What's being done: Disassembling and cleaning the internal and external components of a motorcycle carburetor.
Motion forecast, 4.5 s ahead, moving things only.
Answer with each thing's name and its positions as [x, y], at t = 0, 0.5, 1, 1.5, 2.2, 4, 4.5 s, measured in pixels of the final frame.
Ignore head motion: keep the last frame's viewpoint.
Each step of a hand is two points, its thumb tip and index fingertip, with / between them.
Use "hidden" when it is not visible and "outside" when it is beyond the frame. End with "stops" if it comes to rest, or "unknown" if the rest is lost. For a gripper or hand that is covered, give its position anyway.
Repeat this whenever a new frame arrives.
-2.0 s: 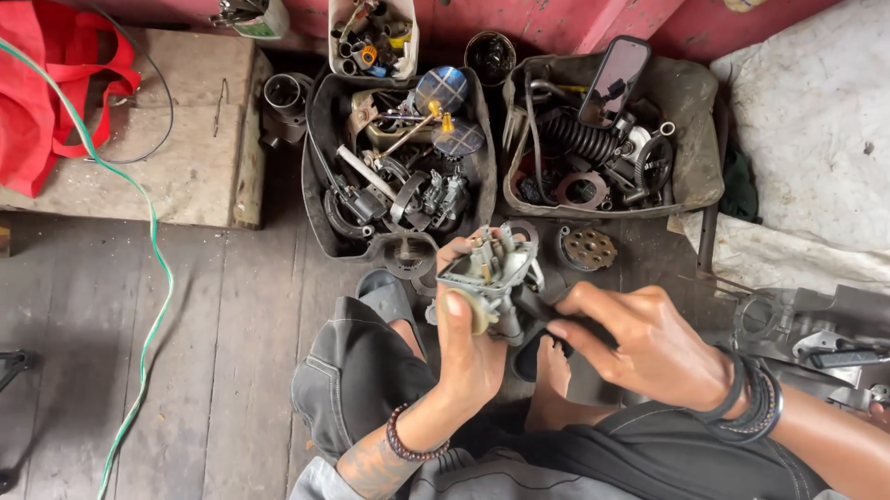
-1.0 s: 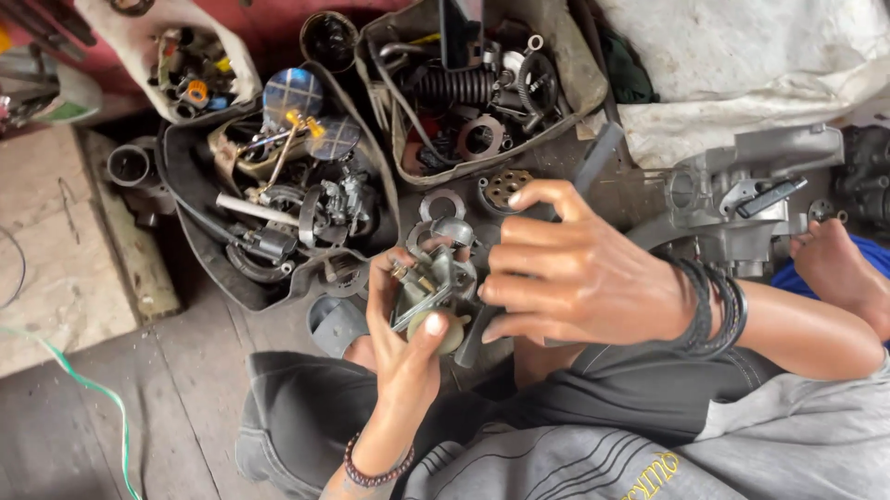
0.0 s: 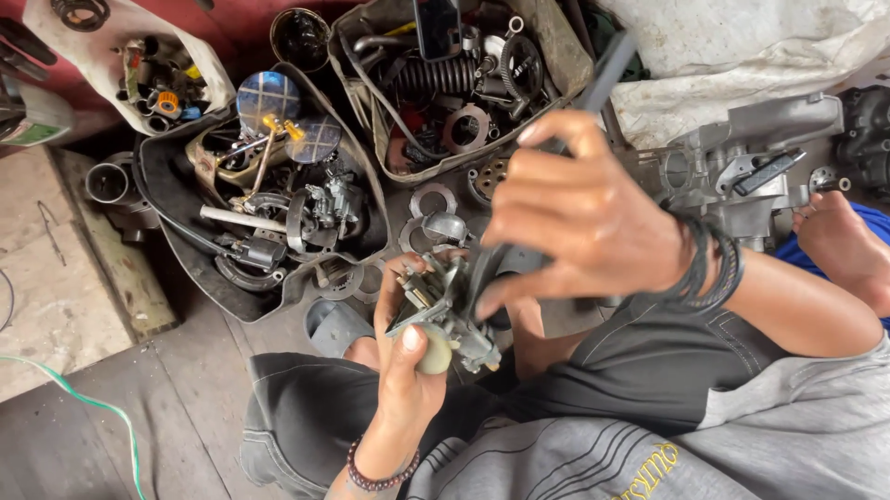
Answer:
grey metal carburetor with cream cap: [445, 317] [436, 351] [415, 357] [424, 333] [427, 321] [414, 330] [440, 340]
dark grey wire brush: [542, 174] [547, 225] [495, 253] [506, 210] [509, 216] [517, 204] [545, 213]
left hand: [424, 333]/[425, 265] [420, 374]/[432, 292] [398, 374]/[412, 294] [409, 344]/[414, 279] [407, 343]/[412, 265] [378, 323]/[420, 266] [430, 339]/[436, 272]
right hand: [472, 319]/[501, 244] [486, 358]/[505, 293] [484, 356]/[478, 301] [471, 323]/[483, 263] [470, 318]/[486, 260] [478, 335]/[473, 262] [479, 327]/[520, 284]

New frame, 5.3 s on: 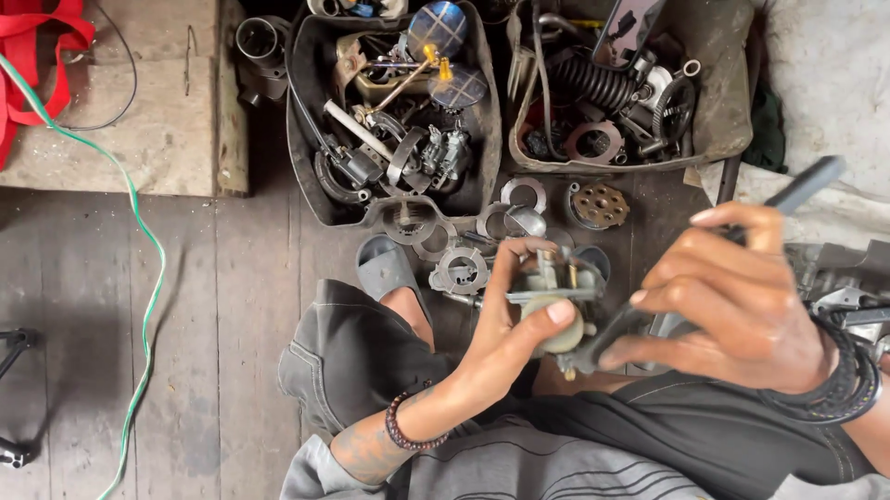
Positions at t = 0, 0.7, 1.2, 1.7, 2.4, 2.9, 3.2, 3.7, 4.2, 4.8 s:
grey metal carburetor with cream cap: [556, 312] [563, 315] [548, 301] [544, 287] [553, 295] [537, 259] [548, 260] [568, 291] [584, 309] [574, 306]
dark grey wire brush: [702, 264] [690, 265] [657, 281] [662, 263] [679, 266] [681, 248] [737, 236] [719, 228] [732, 210] [680, 247]
left hand: [561, 308]/[554, 247] [570, 313]/[560, 250] [558, 306]/[545, 240] [535, 277]/[534, 232] [512, 252]/[554, 246] [490, 247]/[536, 244] [514, 296]/[540, 240] [557, 332]/[566, 241] [608, 367]/[592, 250] [603, 360]/[572, 246]
right hand: [609, 368]/[644, 323] [610, 359]/[646, 312] [594, 369]/[631, 320] [588, 359]/[631, 307] [612, 367]/[659, 312] [594, 327]/[625, 252] [620, 298]/[657, 245] [633, 284]/[671, 243] [682, 253]/[697, 221] [634, 300]/[654, 250]

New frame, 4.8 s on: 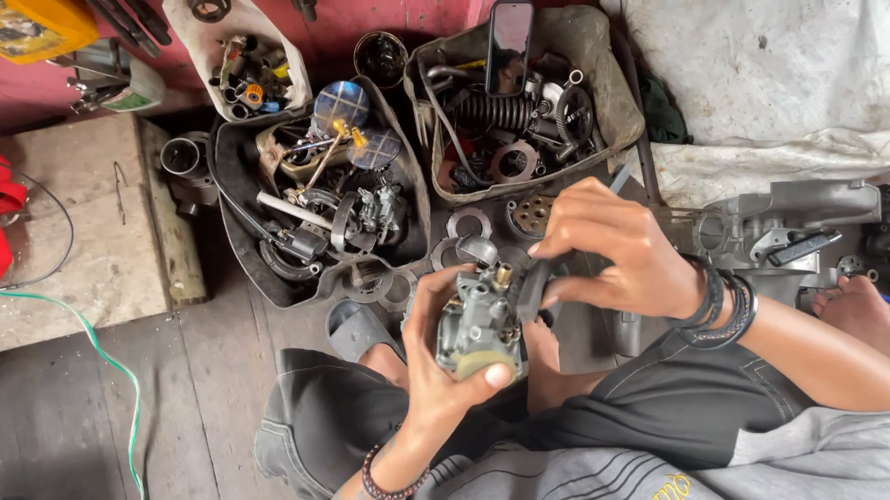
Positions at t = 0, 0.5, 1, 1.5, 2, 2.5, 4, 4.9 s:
grey metal carburetor with cream cap: [481, 326] [492, 332] [495, 335] [490, 324] [501, 333] [504, 328] [503, 327] [531, 304]
dark grey wire brush: [563, 247] [588, 243] [596, 267] [577, 268] [557, 270] [572, 252] [568, 251] [631, 265]
left hand: [511, 371]/[472, 271] [539, 358]/[469, 274] [522, 385]/[501, 275] [504, 361]/[498, 272] [532, 335]/[480, 286] [527, 335]/[486, 296] [537, 350]/[485, 276] [532, 325]/[550, 256]
right hand: [539, 304]/[543, 255] [543, 303]/[558, 284] [560, 308]/[550, 292] [551, 293]/[541, 283] [554, 283]/[542, 270] [558, 292]/[558, 266] [555, 290]/[542, 265] [603, 291]/[610, 284]

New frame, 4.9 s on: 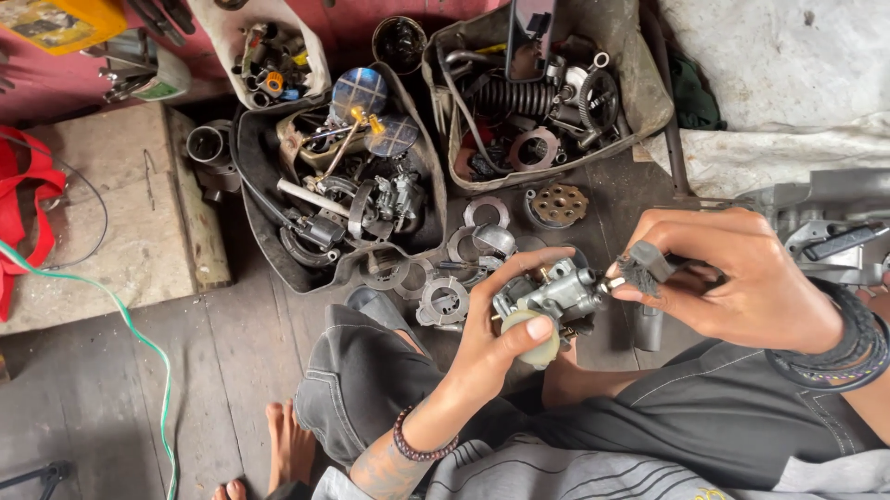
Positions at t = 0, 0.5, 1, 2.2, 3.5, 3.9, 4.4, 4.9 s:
grey metal carburetor with cream cap: [549, 306] [630, 280] [667, 296] [648, 292] [634, 292] [626, 265] [619, 264] [642, 293]
dark grey wire brush: [656, 268] [728, 249] [755, 279] [718, 287] [706, 264] [679, 266] [676, 257] [728, 271]
left hand: [549, 328]/[571, 256] [621, 291]/[654, 247] [667, 302]/[698, 270] [674, 340]/[658, 241] [646, 323]/[651, 235] [232, 99]/[167, 61] [312, 112]/[271, 60] [644, 349]/[644, 247]
right hand: [625, 294]/[633, 287] [694, 285]/[719, 269] [739, 318]/[765, 299] [718, 307]/[724, 292] [687, 273]/[679, 289] [675, 270]/[685, 265] [677, 270]/[682, 258] [699, 277]/[709, 285]

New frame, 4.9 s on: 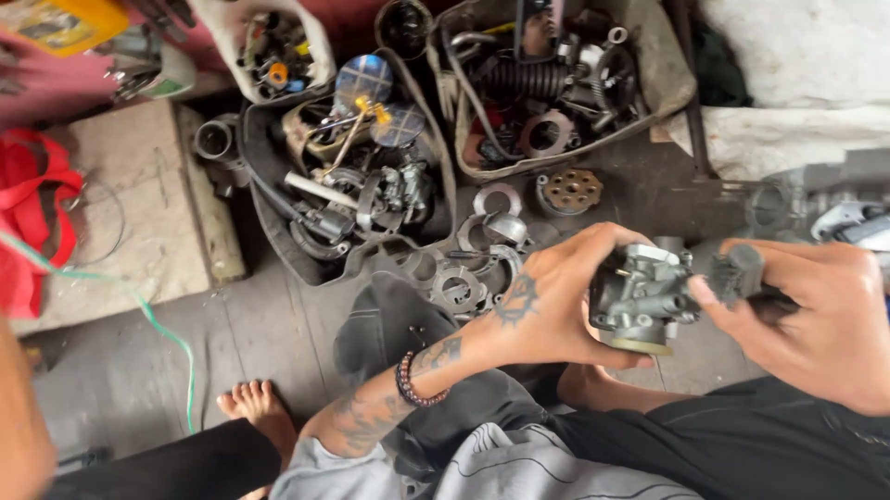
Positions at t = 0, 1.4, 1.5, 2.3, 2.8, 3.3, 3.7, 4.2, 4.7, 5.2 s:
grey metal carburetor with cream cap: [642, 297] [573, 284] [573, 288] [565, 276] [574, 271] [582, 269] [576, 278] [580, 276] [601, 289] [569, 273]
dark grey wire brush: [740, 275] [675, 254] [696, 234] [681, 247] [691, 274] [669, 283] [706, 250] [701, 257] [762, 236] [717, 253]
left hand: [642, 358]/[643, 250] [597, 340]/[587, 236] [597, 344]/[581, 238] [589, 298]/[547, 220] [577, 294]/[550, 232] [569, 284]/[571, 237] [577, 287]/[560, 241] [556, 290]/[589, 255] [581, 307]/[607, 268] [549, 299]/[596, 262]
right hand: [707, 281]/[718, 289] [657, 251]/[689, 247] [673, 241]/[697, 247] [650, 261]/[680, 247] [614, 300]/[644, 279] [625, 294]/[652, 271] [658, 260]/[702, 255] [650, 272]/[667, 247] [687, 253]/[744, 237] [644, 267]/[700, 245]

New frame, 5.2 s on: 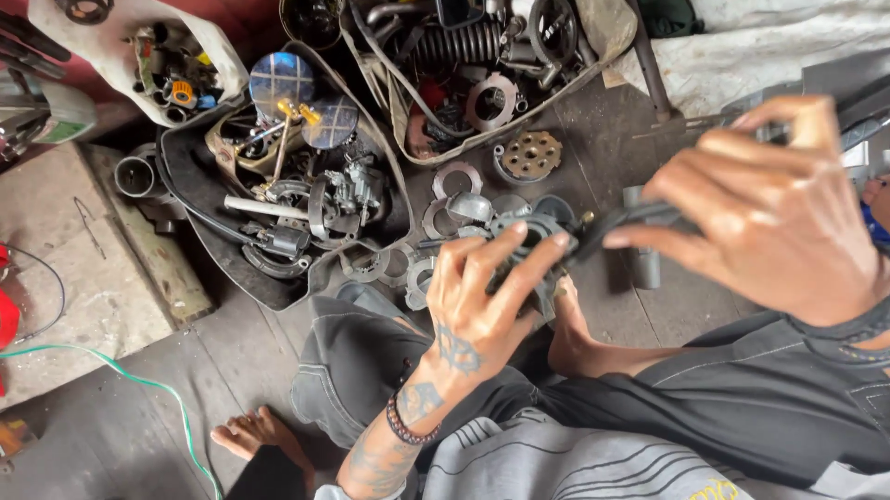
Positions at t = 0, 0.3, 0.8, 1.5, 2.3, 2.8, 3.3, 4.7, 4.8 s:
grey metal carburetor with cream cap: [535, 257] [536, 263] [531, 295] [483, 322] [455, 371] [390, 367] [388, 371] [376, 363] [373, 370]
dark grey wire brush: [681, 206] [689, 195] [654, 190] [615, 210] [612, 222] [581, 184] [509, 272] [544, 215] [541, 255]
left hand: [521, 286]/[559, 241] [554, 282]/[553, 246] [531, 342]/[530, 249] [425, 347]/[485, 267] [433, 437]/[461, 297] [346, 432]/[409, 295] [345, 433]/[414, 304] [336, 427]/[379, 288] [338, 444]/[382, 293]
right hand: [611, 234]/[664, 200] [624, 215]/[683, 191] [649, 208]/[631, 193] [552, 257]/[576, 220] [532, 281]/[569, 260] [490, 248]/[533, 226] [469, 335]/[489, 298] [471, 254]/[509, 225] [482, 283]/[504, 255]

